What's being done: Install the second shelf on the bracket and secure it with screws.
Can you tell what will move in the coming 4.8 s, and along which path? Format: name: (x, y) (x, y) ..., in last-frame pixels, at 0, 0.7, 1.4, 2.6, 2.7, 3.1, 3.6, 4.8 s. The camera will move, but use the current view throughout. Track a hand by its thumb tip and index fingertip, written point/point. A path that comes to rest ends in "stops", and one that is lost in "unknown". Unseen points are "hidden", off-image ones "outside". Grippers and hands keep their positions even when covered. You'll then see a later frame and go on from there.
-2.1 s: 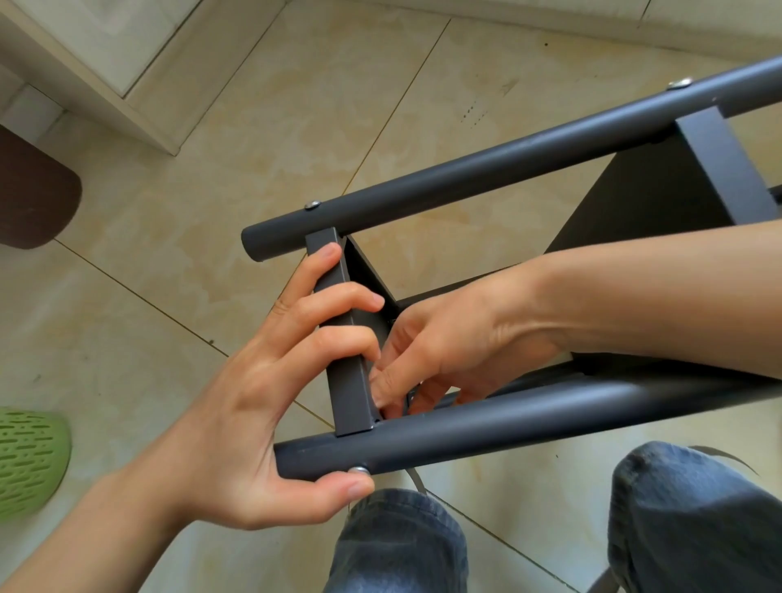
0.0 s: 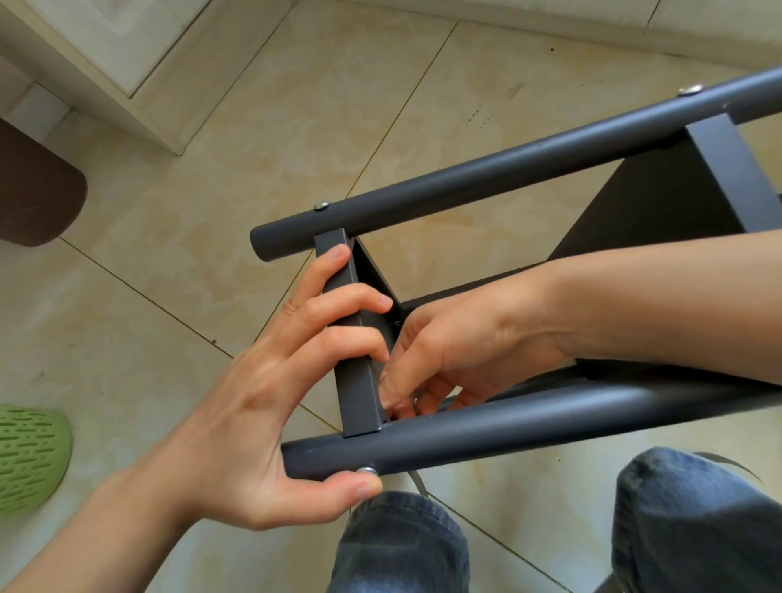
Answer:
black three-tier shelf rack: (617, 269) (705, 269) (746, 261) hidden hidden hidden hidden hidden
left hand: (381, 458)/(393, 352) (388, 459)/(400, 354) (451, 465)/(375, 369) unknown
right hand: (373, 410)/(396, 423) (430, 421)/(432, 432) (524, 390)/(500, 364) unknown

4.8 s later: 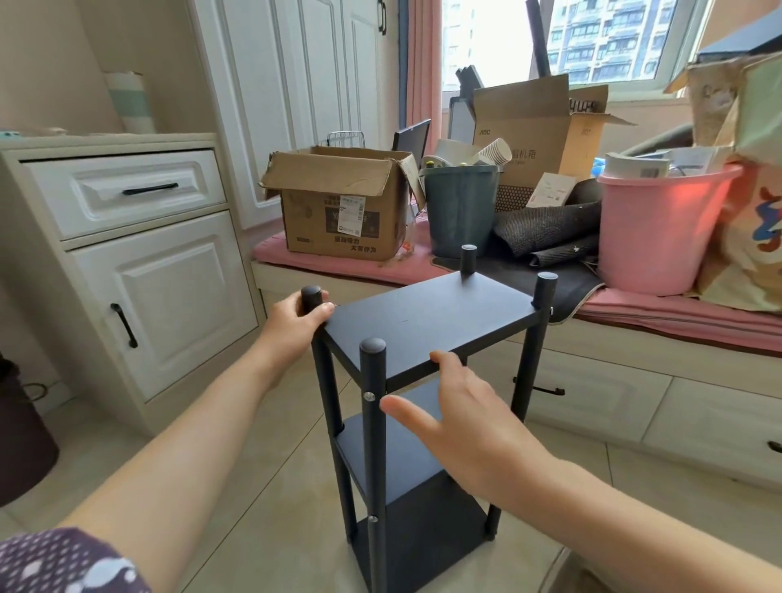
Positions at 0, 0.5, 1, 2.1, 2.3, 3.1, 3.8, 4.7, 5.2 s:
black three-tier shelf rack: (415, 428) (406, 444) (421, 465) (460, 416) (463, 414) (473, 427) (487, 424) (527, 449) (562, 467)
translucent brown plastic bin: (580, 575) (580, 575) (580, 575) (580, 575) (580, 575) (580, 575) (580, 575) outside outside
left hand: (329, 303)/(328, 296) (320, 323)/(319, 329) (360, 371)/(353, 358) (542, 389)/(543, 340) (569, 386)/(572, 337) (563, 352)/(555, 357) (587, 359)/(581, 365) (611, 360)/(610, 368) (654, 387)/(637, 389)
right hand: (382, 395)/(423, 344) (383, 404)/(440, 336) (494, 393)/(478, 367) (579, 318)/(569, 296) (585, 343)/(580, 308) (567, 421)/(558, 404) (582, 424)/(575, 408) outside outside

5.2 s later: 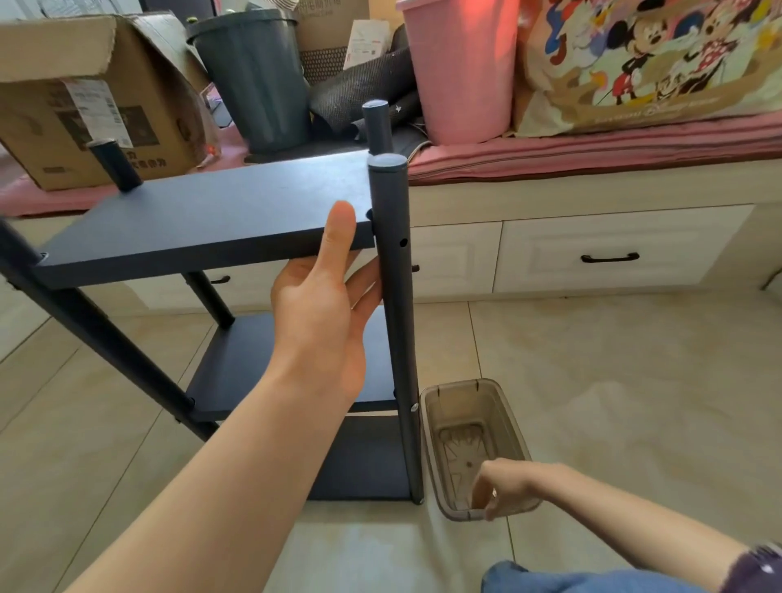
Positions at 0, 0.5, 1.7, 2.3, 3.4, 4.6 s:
black three-tier shelf rack: (275, 348) (305, 340) (263, 344) (243, 355) (245, 354) (241, 360)
silver screw: hidden hidden (460, 425) (426, 223) (419, 249) (407, 244)
left hand: (350, 213)/(367, 227) (353, 218)/(373, 233) (361, 220)/(379, 229) (364, 215)/(377, 217) (364, 224)/(382, 233) (364, 222)/(381, 232)
right hand: (484, 511)/(473, 501) (493, 477)/(488, 481) (461, 422)/(453, 421) (444, 225)/(452, 224) (415, 269)/(434, 264) (396, 256)/(415, 255)

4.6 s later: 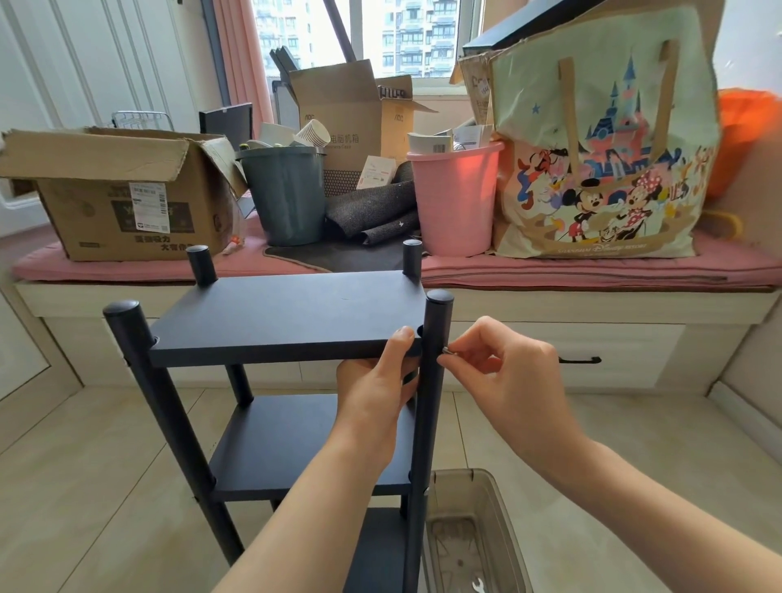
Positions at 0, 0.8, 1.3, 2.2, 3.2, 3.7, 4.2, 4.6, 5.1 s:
black three-tier shelf rack: (299, 434) (301, 432) (301, 432) (299, 433) (302, 432) (306, 436) (305, 430) (308, 422) (314, 423)
left hand: (407, 329)/(418, 336) (408, 328)/(419, 334) (409, 329)/(417, 334) (409, 328)/(415, 331) (413, 318)/(418, 328) (414, 327)/(428, 340) (412, 318)/(426, 332) (414, 308)/(430, 328) (415, 309)/(425, 325)
right hand: (435, 357)/(451, 358) (432, 351)/(459, 346) (442, 350)/(451, 355) (441, 355)/(445, 354) (442, 351)/(451, 353) (439, 354)/(416, 286) (442, 349)/(415, 291) (444, 344)/(420, 287) (444, 342)/(420, 282)

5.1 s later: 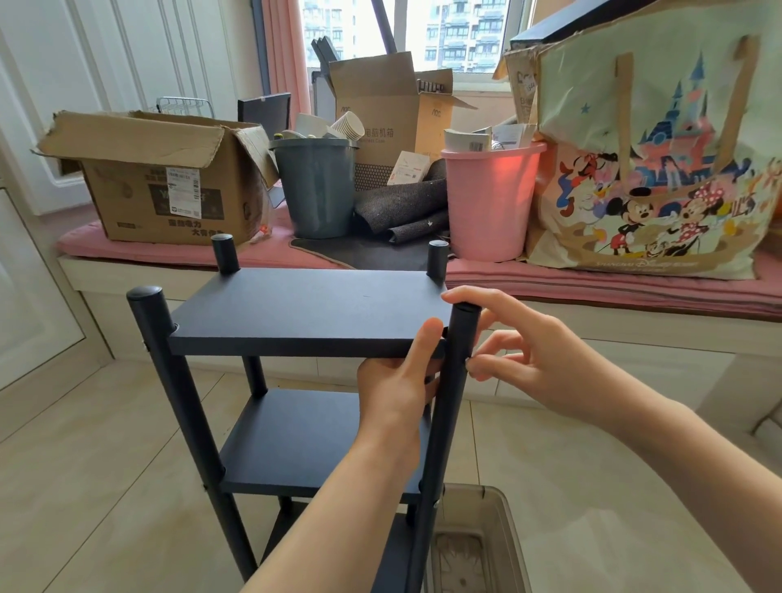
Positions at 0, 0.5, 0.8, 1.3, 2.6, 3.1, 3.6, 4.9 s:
black three-tier shelf rack: (318, 434) (319, 432) (317, 437) (320, 431) (335, 416) stops
left hand: (435, 321)/(445, 338) (435, 320)/(445, 334) (437, 335)/(441, 336) (442, 330)/(450, 344) (442, 321)/(454, 337) (447, 330)/(458, 340) stops
right hand: (465, 360)/(444, 294) (463, 357)/(443, 291) (466, 365)/(460, 281) (468, 367)/(456, 319) (473, 370)/(459, 324) (470, 365)/(460, 324) (475, 359)/(462, 330) (470, 361)/(457, 324)

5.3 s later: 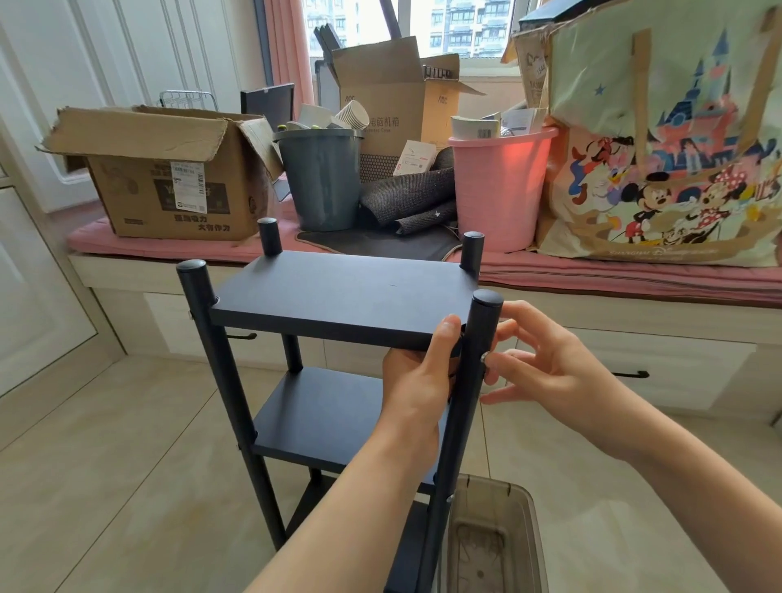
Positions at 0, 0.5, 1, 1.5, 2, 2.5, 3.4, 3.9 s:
black three-tier shelf rack: (346, 413) (346, 414) (348, 415) (352, 416) (353, 417) (353, 421) (368, 416) (392, 425)
left hand: (462, 319)/(476, 332) (463, 319)/(476, 331) (462, 319)/(483, 329) (461, 318)/(473, 325) (463, 321)/(476, 327) (437, 354)/(430, 361) (502, 346)/(451, 315) (504, 336)/(453, 327)
right hand: (483, 358)/(468, 318) (480, 356)/(472, 320) (479, 360)/(471, 323) (494, 355)/(474, 319) (490, 354)/(478, 320) (501, 327)/(492, 295) (504, 391)/(488, 401) (496, 537)/(491, 542)

